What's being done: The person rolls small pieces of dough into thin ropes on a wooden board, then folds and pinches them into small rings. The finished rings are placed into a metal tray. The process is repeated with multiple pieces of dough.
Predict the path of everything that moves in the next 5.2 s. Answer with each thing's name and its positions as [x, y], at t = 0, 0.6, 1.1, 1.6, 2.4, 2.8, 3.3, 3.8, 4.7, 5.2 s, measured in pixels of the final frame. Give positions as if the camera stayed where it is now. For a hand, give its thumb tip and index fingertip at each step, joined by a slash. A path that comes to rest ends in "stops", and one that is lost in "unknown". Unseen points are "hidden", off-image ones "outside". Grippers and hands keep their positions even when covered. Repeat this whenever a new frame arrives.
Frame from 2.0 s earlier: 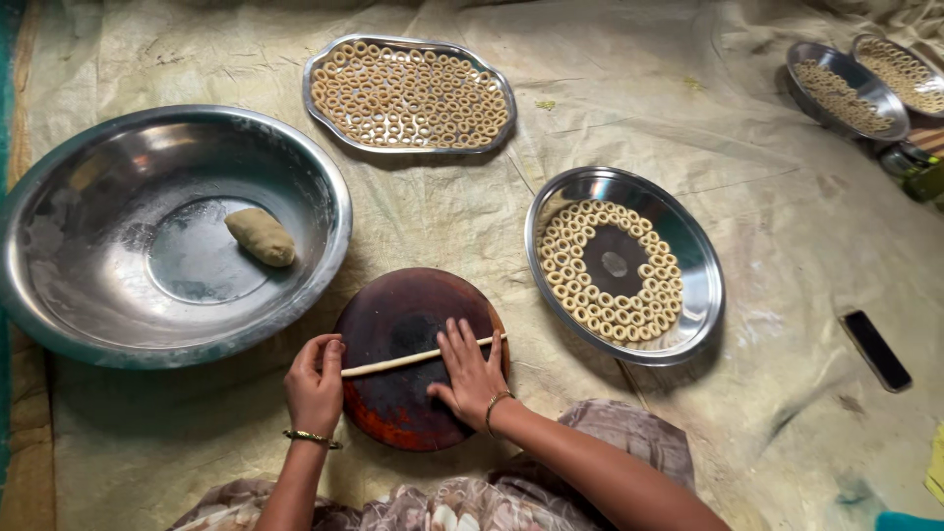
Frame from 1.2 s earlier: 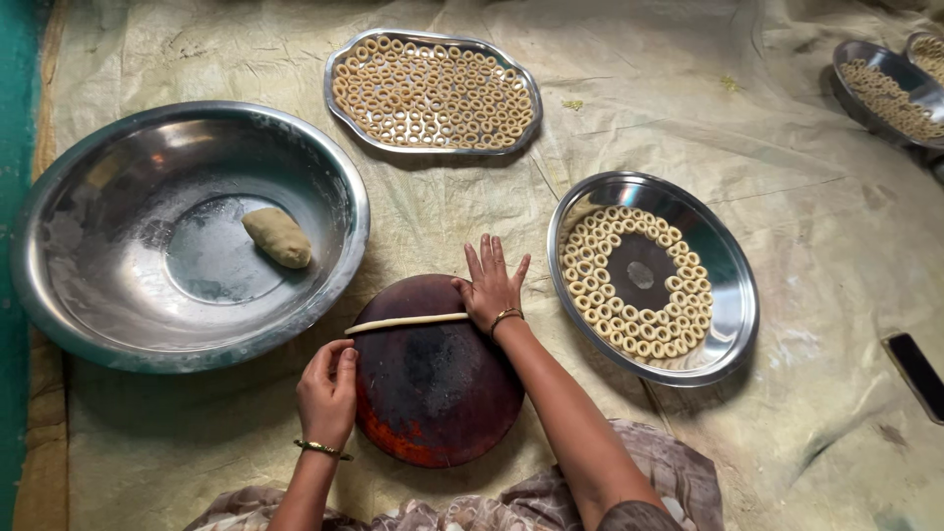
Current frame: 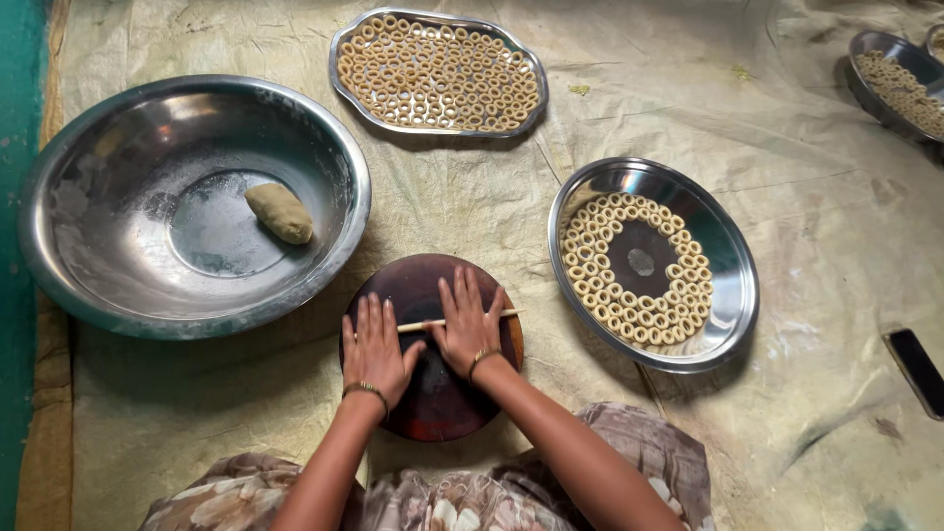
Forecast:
thin dough rope: [435, 323] [432, 368] [441, 360] [435, 337] [440, 336] [442, 338] [438, 338] [430, 337] [430, 340] [430, 345]
left hand: [421, 343]/[384, 300] [424, 442]/[389, 377] [424, 412]/[387, 357] [404, 373]/[367, 317] [411, 362]/[401, 334] stops
right hand: [426, 322]/[445, 278] [450, 396]/[466, 340] [423, 405]/[434, 349] [439, 353]/[453, 307] [525, 326]/[521, 315] [526, 324]/[524, 314] [520, 311]/[520, 301] [510, 316]/[510, 309] [521, 312]/[521, 310] [475, 309]/[481, 274]

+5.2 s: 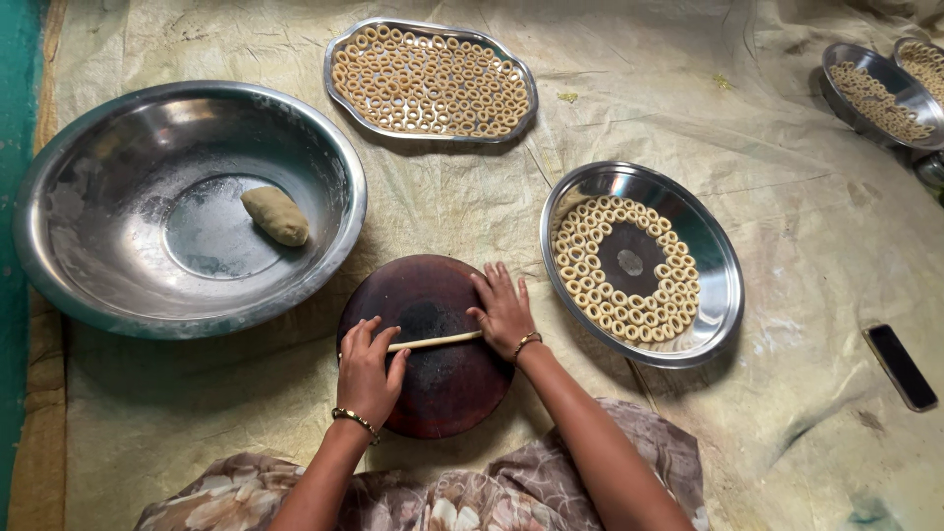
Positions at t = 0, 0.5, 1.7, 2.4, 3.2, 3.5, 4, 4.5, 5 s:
thin dough rope: [426, 342] [429, 368] [429, 372] [431, 354] [432, 352] [432, 319] [428, 354] [421, 347] [438, 315]
left hand: [404, 352]/[396, 329] [403, 349]/[393, 328] [377, 339]/[367, 319] [325, 307]/[327, 300] [352, 318]/[343, 307] [357, 320]/[348, 309] [356, 320]/[346, 304] [355, 314]/[337, 294] [357, 315]/[355, 304]
right hand: [469, 307]/[475, 273] [468, 354]/[472, 311] [415, 407]/[420, 350] [353, 341]/[355, 322] [419, 363]/[436, 312] [418, 285]/[438, 246] [429, 358]/[437, 310] [478, 336]/[493, 294] [477, 265]/[494, 233]

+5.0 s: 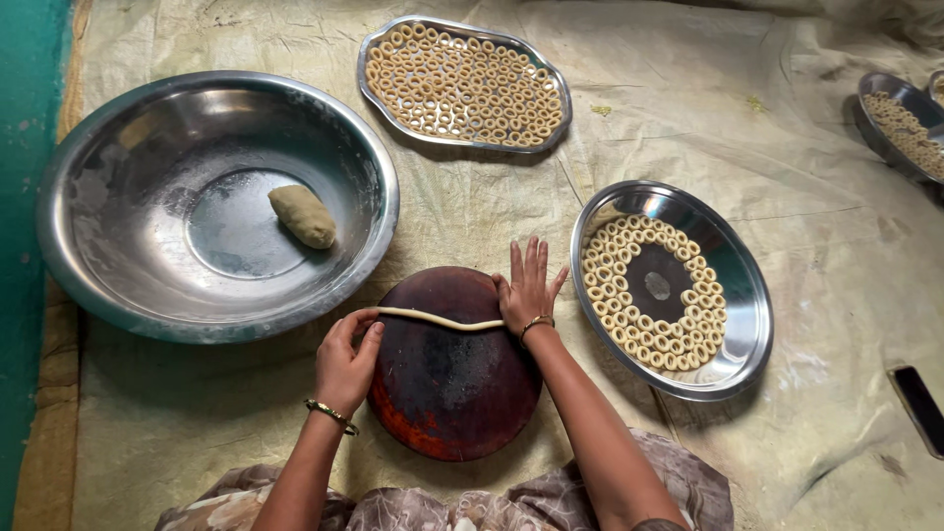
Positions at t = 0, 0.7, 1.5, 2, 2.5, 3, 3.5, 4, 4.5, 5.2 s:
thin dough rope: [457, 326] [449, 358] [441, 358] [448, 321] [453, 356] [449, 356] [450, 322] [451, 348] [463, 347] [450, 316]
left hand: [379, 325]/[375, 313] [368, 326]/[364, 312] [379, 334]/[372, 319] [397, 344]/[390, 327] [394, 337]/[389, 327] [392, 337]/[386, 325] [391, 333]/[388, 323] [387, 329]/[384, 319] [399, 338]/[393, 325] [402, 337]/[400, 326]
right hand: [496, 275]/[514, 243] [543, 328]/[551, 306] [508, 336]/[525, 303] [494, 279]/[507, 244] [493, 352]/[501, 306] [486, 355]/[500, 315] [484, 299]/[499, 259] [521, 355]/[530, 316] [536, 339]/[540, 327] [459, 282]/[474, 247]

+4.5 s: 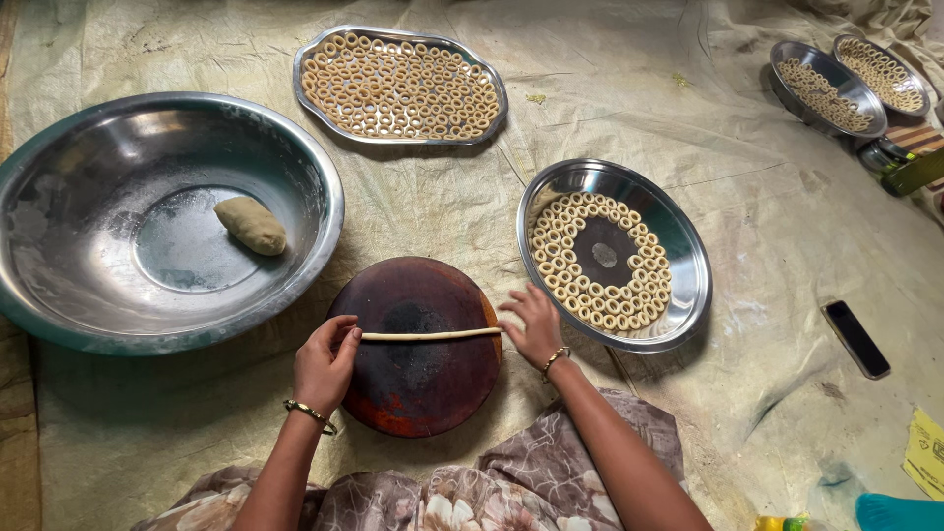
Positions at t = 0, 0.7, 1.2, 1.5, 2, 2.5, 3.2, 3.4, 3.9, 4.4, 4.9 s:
thin dough rope: [426, 336] [412, 308] [413, 360] [411, 364] [413, 354] [416, 313] [432, 368] [431, 360] [420, 341] [425, 370] [424, 338]
left hand: [358, 332]/[353, 321] [360, 330]/[358, 321] [359, 330]/[355, 320] [353, 334]/[336, 313] [347, 330]/[314, 302] [342, 324]/[324, 303] [318, 325]/[313, 315] [310, 327]/[307, 318] [310, 324]/[308, 316] [315, 325]/[308, 315] [321, 324]/[314, 315]
right hand: [499, 322]/[502, 310] [416, 274]/[427, 239] [429, 380]/[428, 330] [466, 353]/[463, 349] [432, 335]/[435, 314] [365, 285]/[378, 245] [379, 434]/[395, 366] [372, 427]/[391, 365] [349, 369]/[370, 316] [345, 448]/[368, 379] [344, 365]/[344, 331]

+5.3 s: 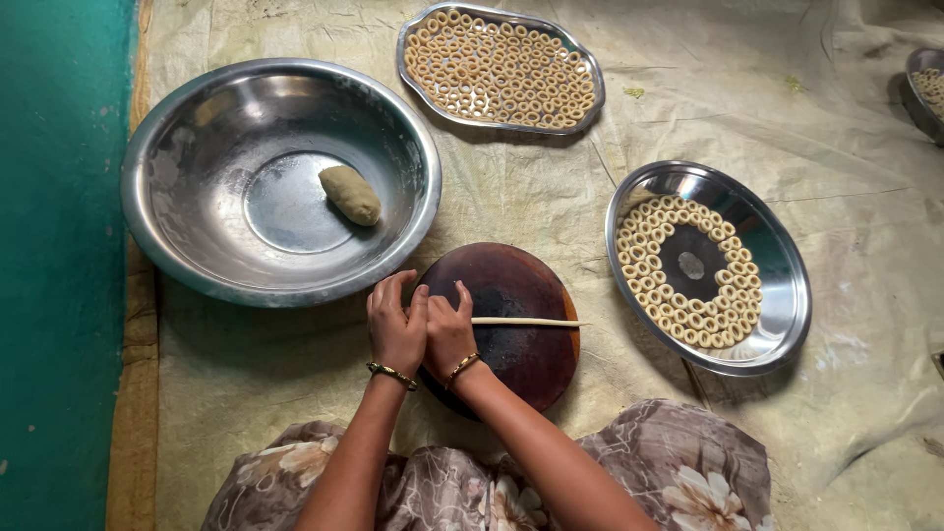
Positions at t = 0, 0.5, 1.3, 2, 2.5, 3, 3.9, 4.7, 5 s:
left hand: [422, 288]/[412, 274] [425, 292]/[412, 278] [441, 297]/[427, 280] [452, 301]/[421, 266] [439, 304]/[425, 285] [437, 304]/[426, 288] [437, 306]/[426, 289] [425, 298]/[416, 284] [427, 297]/[415, 283]
right hand: [410, 321]/[411, 314] [674, 242]/[743, 209] [882, 264]/outside [600, 294]/[594, 285] [580, 319]/[580, 318] [581, 314]/[584, 308] [571, 315]/[571, 309] [625, 267]/[635, 249] [599, 240]/[632, 199]

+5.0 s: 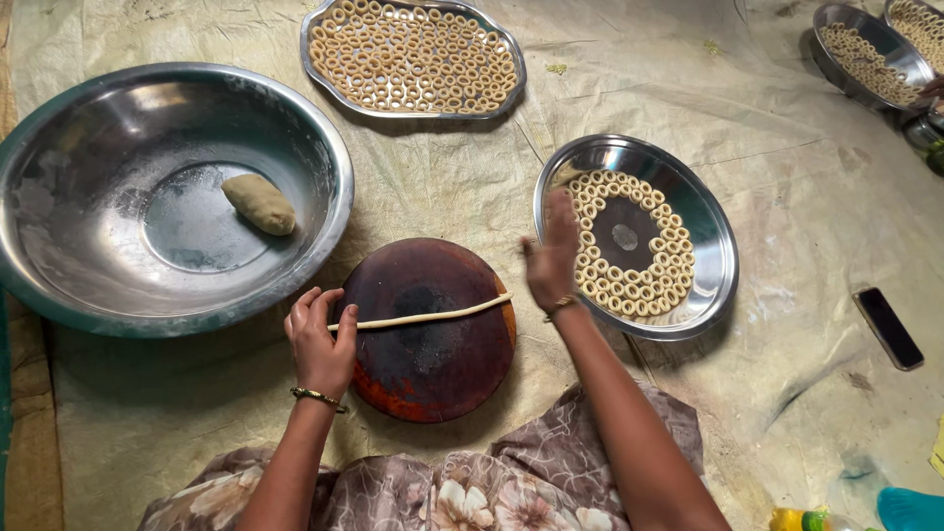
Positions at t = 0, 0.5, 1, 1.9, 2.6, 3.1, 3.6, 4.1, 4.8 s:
thin dough rope: [420, 317] [426, 334] [419, 304] [425, 340] [428, 338] [415, 328] [419, 351] [406, 295] [415, 322]
left hand: [352, 309]/[339, 295] [354, 308]/[346, 294] [355, 308]/[347, 296] [341, 309]/[332, 298] [318, 298]/[314, 290] [325, 299]/[320, 290] stops
right hand: [525, 232]/[555, 187] [473, 320]/[475, 277] [453, 245]/[463, 209] [540, 242]/[573, 203] [353, 345]/[359, 337] [389, 318]/[397, 285] [461, 362]/[475, 312] [452, 251]/[465, 216] [496, 268]/[503, 231]

